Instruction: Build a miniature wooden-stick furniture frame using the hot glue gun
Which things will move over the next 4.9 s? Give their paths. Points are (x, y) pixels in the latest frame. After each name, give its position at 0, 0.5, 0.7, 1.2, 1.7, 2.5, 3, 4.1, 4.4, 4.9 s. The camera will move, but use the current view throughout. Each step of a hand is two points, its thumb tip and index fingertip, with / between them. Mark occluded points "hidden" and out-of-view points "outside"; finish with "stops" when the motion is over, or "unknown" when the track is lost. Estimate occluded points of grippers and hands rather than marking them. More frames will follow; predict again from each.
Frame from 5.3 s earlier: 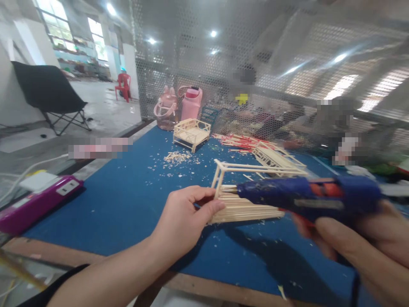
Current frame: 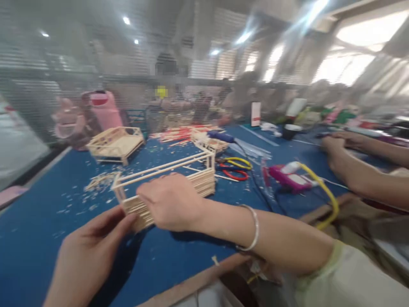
long wooden-stick frame with slats: (169, 186) (168, 186) (184, 190) (185, 192) (177, 190) (164, 187) (163, 185) (168, 190) (167, 199) (169, 200)
right hand: (148, 203)/(146, 204) (144, 207)/(146, 203) (148, 206)/(147, 206) (148, 206)/(145, 212) (154, 217)/(145, 203) (202, 190)/(199, 185) (203, 197)/(199, 193) (201, 199)/(197, 192) (204, 193)/(203, 188) (199, 193)/(202, 187)

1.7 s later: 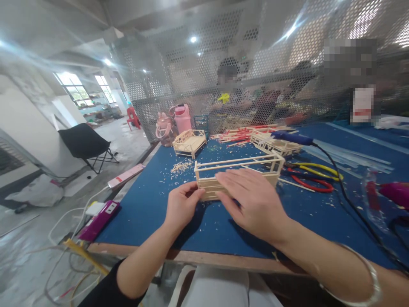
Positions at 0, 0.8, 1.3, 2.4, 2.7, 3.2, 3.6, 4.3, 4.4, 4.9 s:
long wooden-stick frame with slats: (238, 177) (227, 173) (226, 171) (230, 175) (230, 182) (231, 183) (230, 182) (223, 175) stops
left hand: (205, 188)/(207, 184) (224, 180)/(219, 174) (257, 178)/(253, 175) (261, 180)/(262, 175) (241, 188)/(246, 192) (198, 179)/(192, 175) (198, 180)/(194, 180) (198, 173)/(193, 172) stops
right hand: (223, 190)/(217, 178) (264, 182)/(259, 177) (263, 189)/(259, 185) (261, 190)/(257, 183) (266, 184)/(265, 181) (261, 182)/(262, 180) (261, 180)/(259, 176) (269, 160)/(260, 165) (276, 158)/(266, 168) (270, 165)/(266, 172)

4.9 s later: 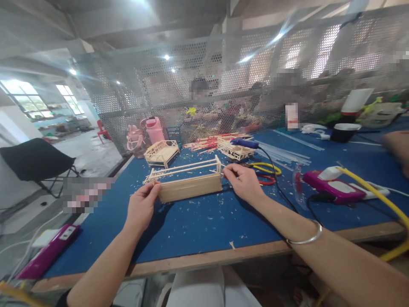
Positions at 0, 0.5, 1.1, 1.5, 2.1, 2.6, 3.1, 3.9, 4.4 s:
left hand: (163, 184)/(162, 184) (165, 185)/(162, 185) (164, 184)/(163, 185) (163, 185)/(162, 185) (167, 171)/(164, 178) (169, 172)/(165, 182) (167, 175)/(166, 180) (157, 175)/(154, 174) (192, 181)/(195, 180)
right hand: (226, 170)/(224, 177) (218, 180)/(216, 176) (217, 175)/(219, 178) (216, 177)/(219, 179) (215, 170)/(223, 177) (214, 170)/(220, 177) (216, 171)/(222, 177) (215, 172)/(218, 177) (215, 171)/(217, 176)

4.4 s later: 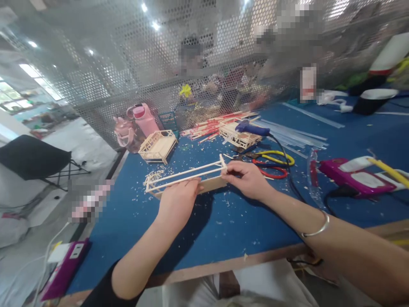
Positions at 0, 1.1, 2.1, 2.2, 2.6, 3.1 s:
blue hot glue gun: (250, 128) hidden (259, 173) (258, 173) (253, 179) (254, 184)
left hand: (196, 186)/(199, 182) (188, 178)/(193, 188) (193, 177)/(196, 184) stops

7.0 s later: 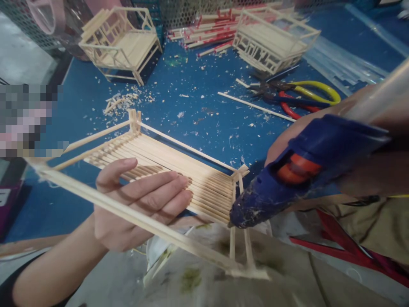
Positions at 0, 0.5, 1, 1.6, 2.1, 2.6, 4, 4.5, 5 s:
blue hot glue gun: hidden hidden hidden (122, 102) (124, 104) (128, 103) (246, 152) (217, 158) (216, 157)
long wooden-stick frame with slats: (160, 188) (166, 193) (173, 199) (176, 190) (180, 182) (182, 182) (182, 114) (186, 123) (190, 129)

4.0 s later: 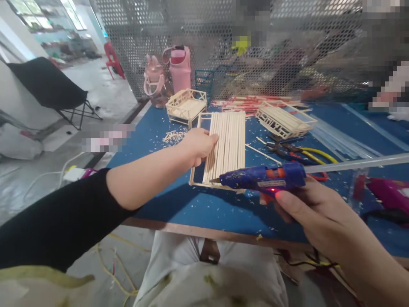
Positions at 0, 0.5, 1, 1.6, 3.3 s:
blue hot glue gun: (267, 179) (248, 180) (247, 179) (253, 184) (284, 175)
long wooden-stick frame with slats: (220, 149) (221, 155) (221, 161) stops
right hand: (270, 188)/(274, 209) (250, 186)/(239, 186) (252, 184)/(238, 181) (258, 193)/(244, 184) (290, 185)/(286, 166)

